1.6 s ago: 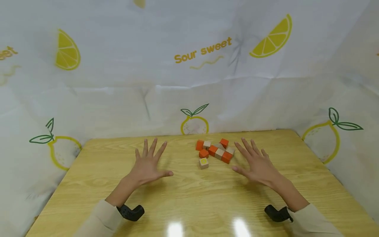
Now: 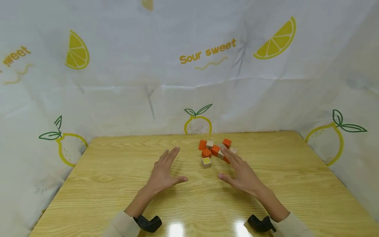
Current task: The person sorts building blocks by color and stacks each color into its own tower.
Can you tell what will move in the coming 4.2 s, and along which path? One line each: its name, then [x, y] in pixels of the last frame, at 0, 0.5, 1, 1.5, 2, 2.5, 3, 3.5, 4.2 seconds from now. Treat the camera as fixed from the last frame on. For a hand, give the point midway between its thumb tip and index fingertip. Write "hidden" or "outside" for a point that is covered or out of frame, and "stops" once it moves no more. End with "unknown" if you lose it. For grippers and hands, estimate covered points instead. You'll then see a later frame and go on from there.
wooden cube with yellow top: [206, 163] [206, 163] [206, 163] [205, 163] [202, 164] [200, 165] [197, 163] [186, 164] [170, 164]
left hand: [188, 163] [196, 163] [200, 163] [202, 163] [205, 165] [205, 165] [200, 164] [188, 164] [171, 165]
right hand: [225, 163] [220, 163] [214, 161] [213, 162] [208, 165] [207, 167] [203, 165] [192, 165] [176, 165]

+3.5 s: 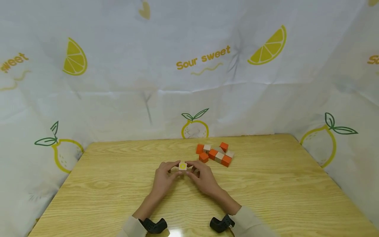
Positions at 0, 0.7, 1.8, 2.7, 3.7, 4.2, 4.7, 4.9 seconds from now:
wooden cube with yellow top: [183, 167] [167, 168] [165, 171] stops
left hand: [186, 168] [169, 169] [166, 173] stops
right hand: [189, 168] [174, 169] [171, 172] [178, 168] [209, 160] [221, 158] stops

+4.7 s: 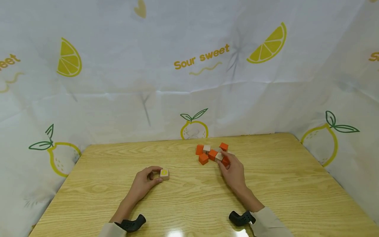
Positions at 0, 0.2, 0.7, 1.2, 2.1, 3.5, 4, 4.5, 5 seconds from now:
plain wooden cube: [219, 157] [219, 157] [217, 159] [212, 164] [210, 166] [183, 171] [175, 172] stops
right hand: [224, 158] [224, 158] [222, 161] [217, 164] [215, 167] [188, 171] [180, 171] [178, 173] [178, 174]

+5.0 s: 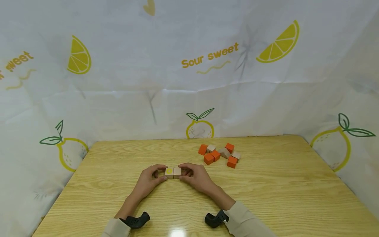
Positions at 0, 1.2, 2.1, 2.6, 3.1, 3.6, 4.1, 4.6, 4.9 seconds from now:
right hand: [183, 173] [184, 170] [219, 159] [239, 154] [242, 155] [244, 156] [244, 156] [244, 156] [245, 153]

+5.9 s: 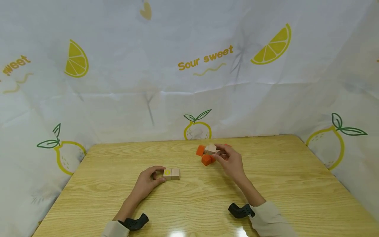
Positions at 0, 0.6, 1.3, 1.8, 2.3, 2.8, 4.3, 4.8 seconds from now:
plain wooden cube: [210, 151] [189, 156] [169, 166] [167, 169] stops
right hand: [218, 151] [196, 157] [175, 166] [172, 169] [172, 170] [172, 170] [196, 154] [209, 149]

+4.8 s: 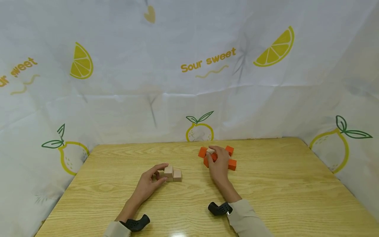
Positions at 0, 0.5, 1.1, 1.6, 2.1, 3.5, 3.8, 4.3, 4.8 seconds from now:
plain wooden cube: [210, 151] [211, 151] [211, 151] [211, 151] [210, 151] [211, 151] [211, 148] [204, 149] [194, 155]
right hand: [211, 151] [213, 150] [215, 150] [214, 150] [214, 149] [214, 149] [214, 146] [207, 148] [197, 155]

